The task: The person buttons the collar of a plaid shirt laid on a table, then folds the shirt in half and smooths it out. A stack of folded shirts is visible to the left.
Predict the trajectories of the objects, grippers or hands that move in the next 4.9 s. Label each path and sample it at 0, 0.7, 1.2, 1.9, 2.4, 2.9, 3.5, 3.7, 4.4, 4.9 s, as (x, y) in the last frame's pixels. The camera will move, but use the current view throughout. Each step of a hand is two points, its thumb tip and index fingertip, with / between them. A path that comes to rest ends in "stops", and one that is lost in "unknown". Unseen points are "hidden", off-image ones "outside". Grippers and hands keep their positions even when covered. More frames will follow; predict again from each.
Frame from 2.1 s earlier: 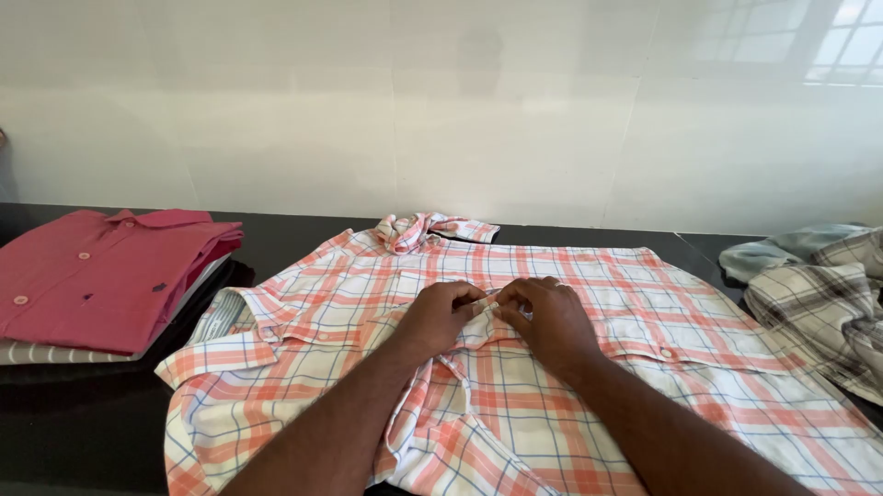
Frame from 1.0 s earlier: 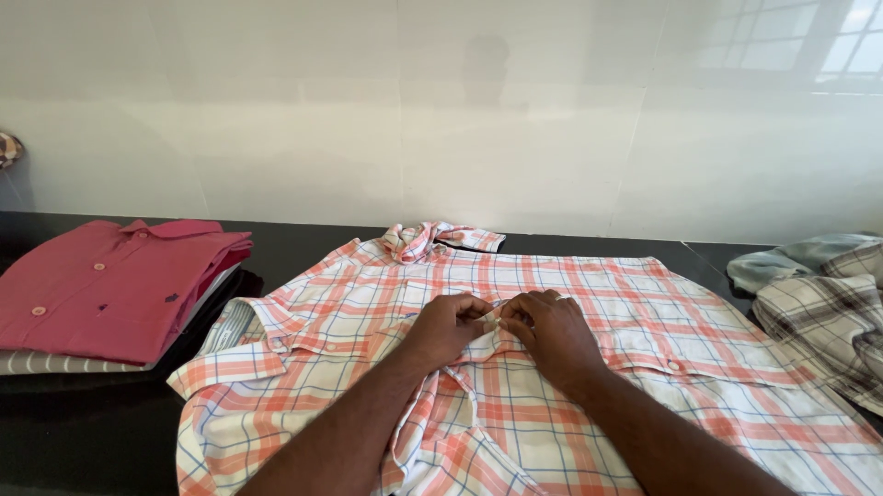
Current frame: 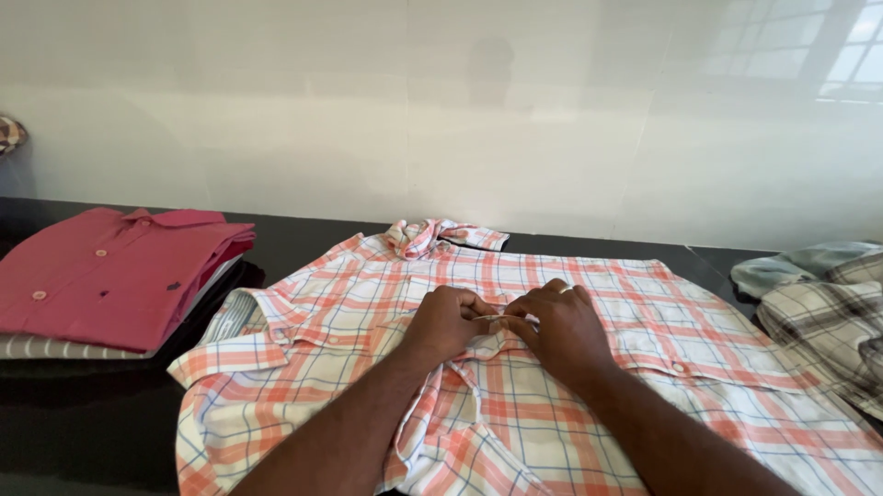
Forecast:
left hand: (501, 328)/(492, 320) (500, 331)/(492, 321) (501, 329)/(494, 317) (503, 333)/(498, 321) (499, 333)/(499, 320) (503, 323)/(497, 312) (505, 329)/(496, 294) (507, 331)/(497, 294) (509, 335)/(503, 298) (502, 337)/(510, 310)
right hand: (506, 324)/(509, 315) (502, 329)/(512, 324) (506, 330)/(516, 326) (511, 337)/(520, 330) (513, 334)/(513, 325) (512, 332)/(514, 320) (513, 329)/(515, 317) (515, 329)/(515, 316) (515, 323)/(512, 322) (513, 322)/(510, 323)

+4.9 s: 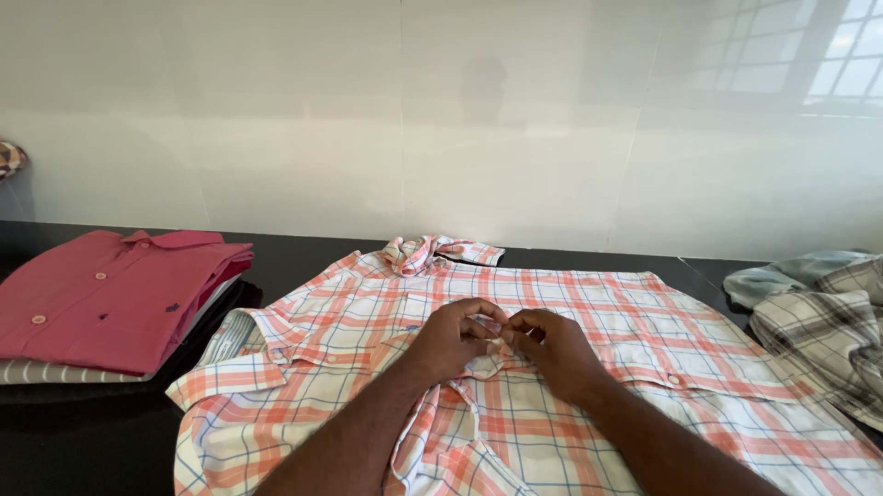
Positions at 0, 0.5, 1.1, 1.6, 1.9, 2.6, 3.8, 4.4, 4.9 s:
left hand: (497, 350)/(505, 323) (501, 346)/(508, 322) (503, 346)/(502, 335) (515, 354)/(509, 340) (538, 367)/(531, 327) (505, 319)/(514, 303) (507, 314)/(507, 310) (508, 321)/(513, 321) (514, 329)/(516, 320)
right hand: (508, 335)/(505, 336) (542, 322)/(523, 321) (569, 325)/(568, 321) (561, 333)/(558, 312) (548, 323)/(544, 296) (532, 327)/(531, 292) (538, 318)/(527, 314) (526, 325)/(526, 316) (531, 323)/(526, 318)

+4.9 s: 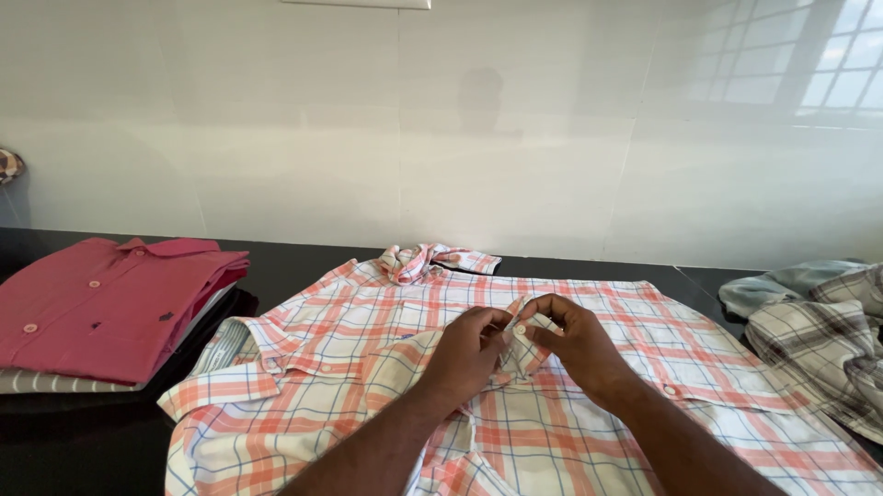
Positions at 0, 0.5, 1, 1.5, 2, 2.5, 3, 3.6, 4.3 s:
left hand: (511, 335)/(513, 326) (507, 329)/(507, 328) (495, 319)/(492, 317) (506, 322)/(509, 317) (508, 330)/(505, 318) (503, 325)/(500, 321) (506, 332)/(511, 321) (505, 334)/(510, 328) (506, 341)/(511, 330)
right hand: (527, 329)/(523, 324) (521, 337)/(522, 318) (522, 333)/(525, 331) (523, 326)/(521, 323) (527, 347)/(527, 319) (516, 342)/(523, 334) (517, 335)/(521, 325) (519, 335)/(519, 328) (521, 342)/(528, 338)

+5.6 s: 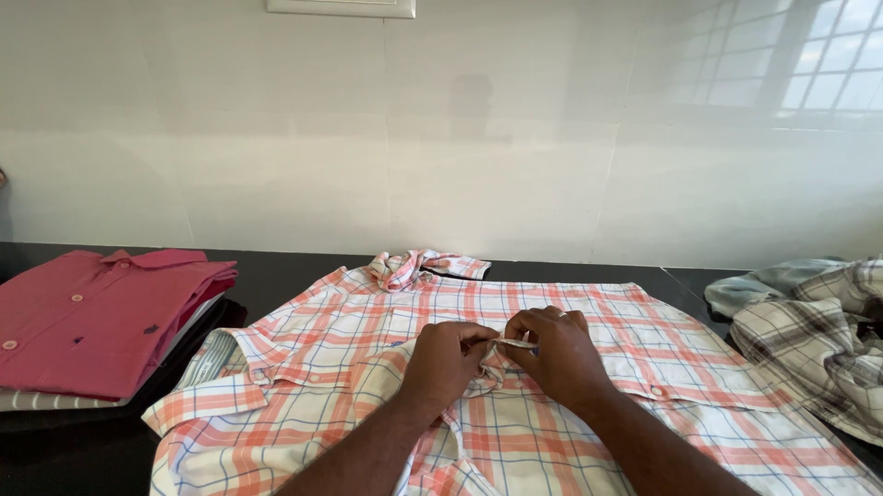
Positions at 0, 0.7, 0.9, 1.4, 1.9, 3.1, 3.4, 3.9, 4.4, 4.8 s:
left hand: (490, 346)/(498, 337) (489, 344)/(496, 336) (489, 344)/(495, 335) (494, 344)/(500, 337) (494, 350)/(501, 334) (503, 337)/(494, 337) (498, 338)/(496, 343) (435, 344)/(413, 347) (416, 332)/(406, 327) (405, 312)/(402, 328)
right hand: (501, 352)/(513, 345) (503, 354)/(508, 337) (503, 352)/(511, 340) (511, 350)/(514, 339) (517, 344)/(514, 325) (505, 359)/(506, 301) (536, 331)/(531, 328) (544, 338)/(553, 323) (555, 342)/(555, 318) (558, 348)/(553, 322)

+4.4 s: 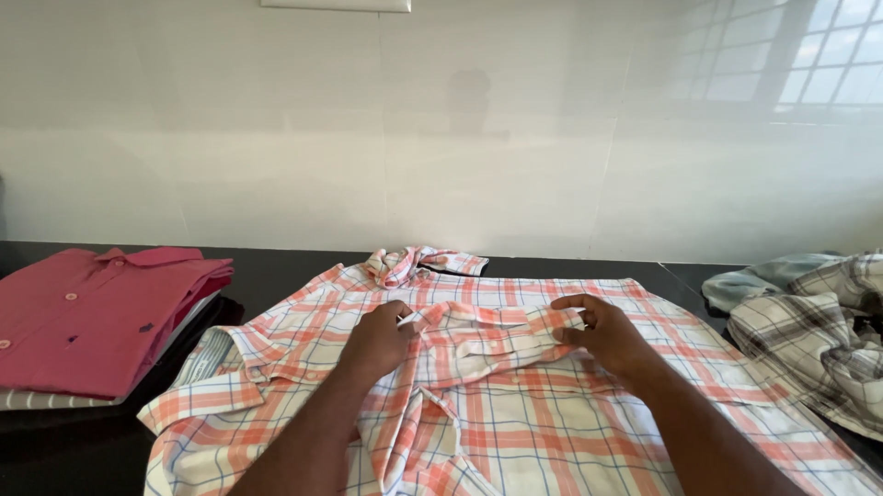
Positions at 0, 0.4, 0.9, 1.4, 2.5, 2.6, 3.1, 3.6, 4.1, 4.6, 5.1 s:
white and coral plaid shirt: (475, 383) (476, 384) (480, 382) (477, 383) (473, 383) (473, 384) (476, 384) (477, 384) (477, 385) (463, 367) (463, 367)
left hand: (417, 325)/(406, 320) (405, 305)/(403, 321) (491, 358)/(491, 350) (481, 370)/(492, 353) (486, 347)/(477, 342) (485, 340)/(478, 339) (441, 337)/(426, 313) (421, 321)/(436, 302) (442, 299)/(452, 310) (383, 316)/(389, 305) (407, 293)/(418, 264)
right hand: (556, 334)/(556, 310) (559, 340)/(554, 315) (551, 344)/(553, 321) (555, 337)/(557, 322) (564, 333)/(557, 328) (562, 334)/(558, 325) (552, 338)/(568, 317) (549, 338)/(572, 311) (519, 329)/(489, 328) (491, 366)/(496, 364) (498, 300)/(502, 303)

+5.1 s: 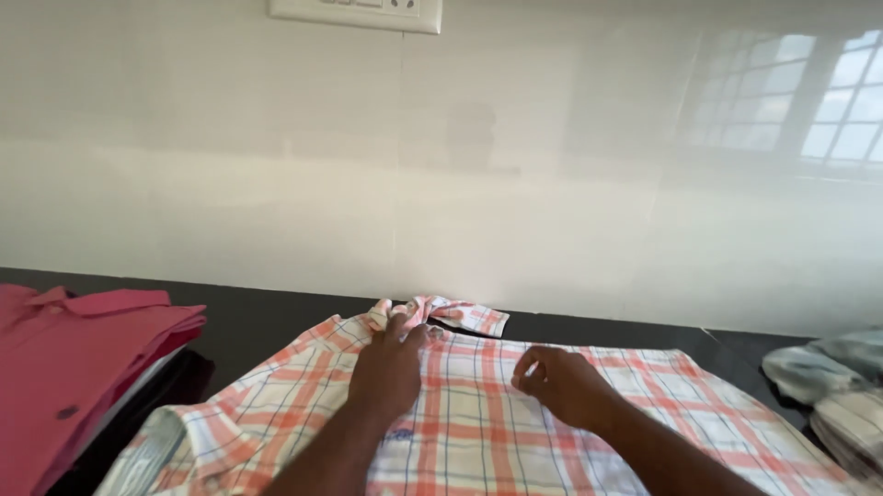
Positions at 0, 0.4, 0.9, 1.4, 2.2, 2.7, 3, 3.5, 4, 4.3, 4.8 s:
white and coral plaid shirt: (469, 434) (461, 424) (459, 424) (459, 439) (464, 465) (473, 490) (479, 493) stops
left hand: (406, 364)/(421, 327) (417, 359)/(411, 322) (417, 363)/(407, 337) (381, 313)/(381, 312) (463, 404)/(466, 403) (486, 446)/(478, 448) (482, 447)/(473, 447) (478, 433)/(474, 442) (520, 463)/(493, 457) (488, 458)/(479, 462) (466, 448)/(459, 454)
right hand: (518, 382)/(522, 383) (489, 313)/(516, 316) (488, 311)/(491, 306) (551, 309)/(559, 290) (494, 399)/(505, 407) (505, 449)/(505, 428) (493, 449)/(500, 446) (496, 465)/(499, 450) (498, 461)/(504, 457) (498, 470)/(504, 460) (503, 470)/(504, 456)

